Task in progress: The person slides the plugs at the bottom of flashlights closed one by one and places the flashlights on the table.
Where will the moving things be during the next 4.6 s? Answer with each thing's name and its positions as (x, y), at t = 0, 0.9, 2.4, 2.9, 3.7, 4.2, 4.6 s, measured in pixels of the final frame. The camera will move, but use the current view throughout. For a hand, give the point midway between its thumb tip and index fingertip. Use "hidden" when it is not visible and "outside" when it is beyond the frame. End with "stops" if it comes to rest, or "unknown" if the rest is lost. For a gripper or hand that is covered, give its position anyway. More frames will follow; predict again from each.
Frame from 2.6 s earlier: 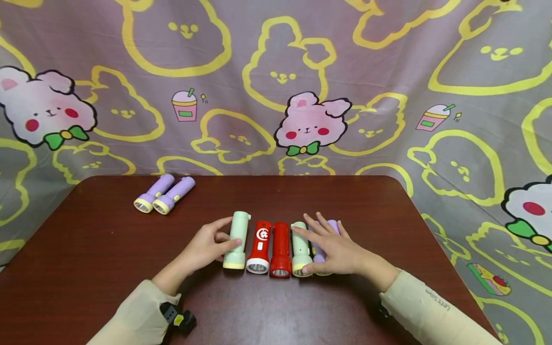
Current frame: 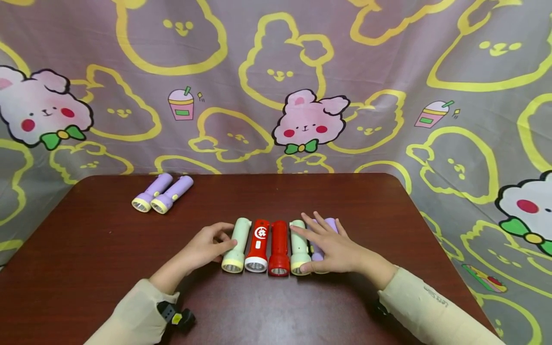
left hand: (235, 235) (198, 226) (163, 189) (167, 189) (173, 192) (176, 193) (178, 192)

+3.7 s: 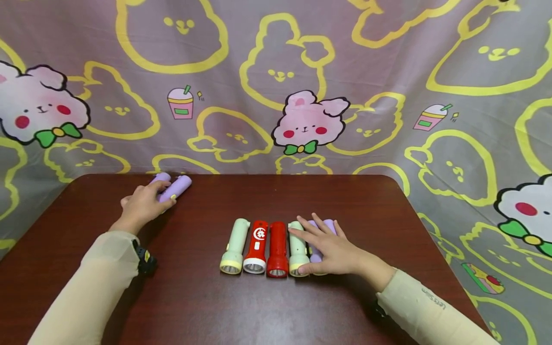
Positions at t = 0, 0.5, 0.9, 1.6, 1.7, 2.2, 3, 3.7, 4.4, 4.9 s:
purple flashlight with yellow rim: (172, 194) (172, 194) (174, 194) (179, 197) (181, 198) (182, 197) (179, 195) (183, 198) (186, 201) (193, 205)
left hand: (171, 192) (174, 192) (176, 192) (180, 194) (182, 195) (183, 193) (180, 191) (182, 197) (185, 200) (192, 204)

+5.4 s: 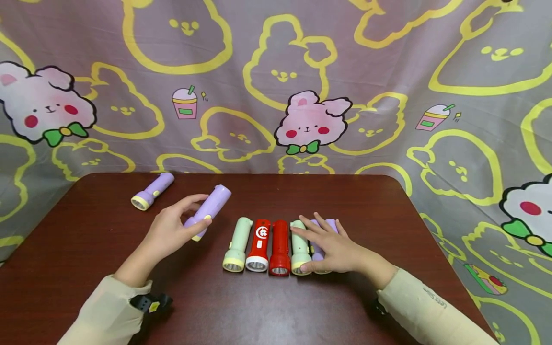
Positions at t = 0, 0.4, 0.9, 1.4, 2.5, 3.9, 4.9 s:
purple flashlight with yellow rim: (208, 212) (221, 213) (231, 214) (238, 219) (259, 231) (278, 246) (280, 250)
left hand: (208, 209) (220, 212) (230, 213) (238, 217) (259, 231) (275, 242) (283, 246)

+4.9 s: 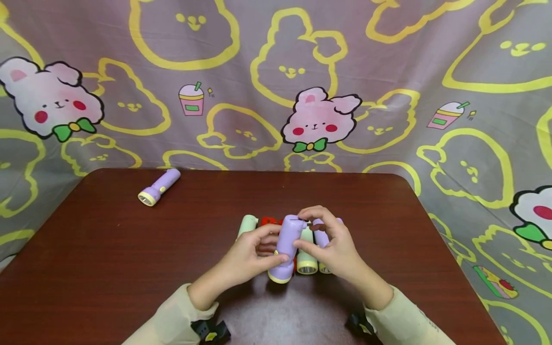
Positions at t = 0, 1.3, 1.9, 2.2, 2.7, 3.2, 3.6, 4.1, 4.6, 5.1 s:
purple flashlight with yellow rim: (286, 249) (287, 251) (289, 253) (289, 254) (289, 254) (288, 254) (285, 256) (285, 257) (278, 251) (268, 245)
left hand: (289, 246) (289, 249) (290, 249) (290, 250) (290, 251) (289, 251) (286, 252) (287, 254) (280, 248) (269, 241)
right hand: (297, 232) (293, 234) (292, 234) (291, 234) (289, 234) (286, 234) (285, 236) (289, 232) (298, 232) (301, 233)

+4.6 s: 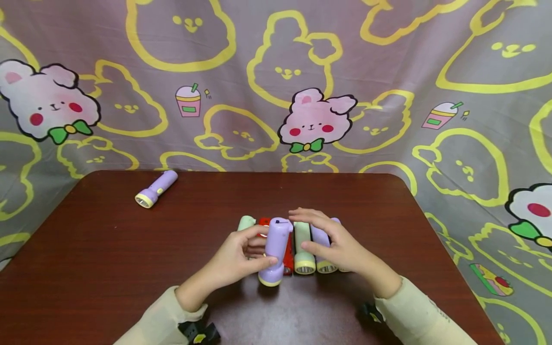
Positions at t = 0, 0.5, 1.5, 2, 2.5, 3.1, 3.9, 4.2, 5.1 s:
purple flashlight with yellow rim: (275, 251) (266, 245) (239, 232) (225, 228) (220, 228) (217, 230) (221, 234) stops
left hand: (278, 248) (266, 241) (239, 228) (226, 225) (220, 224) (219, 225) (222, 229) stops
right hand: (295, 232) (298, 233) (298, 241) (297, 244) unknown

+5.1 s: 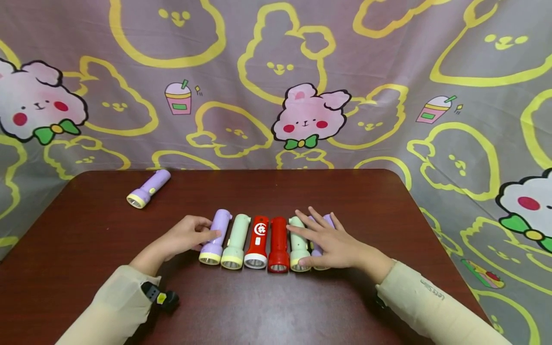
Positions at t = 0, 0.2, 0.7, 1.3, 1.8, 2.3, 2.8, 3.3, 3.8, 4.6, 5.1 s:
left hand: (218, 232) (218, 233) (217, 230) (215, 228) (216, 228) (210, 226) (183, 212) (148, 190) (144, 187) (149, 190) (149, 192)

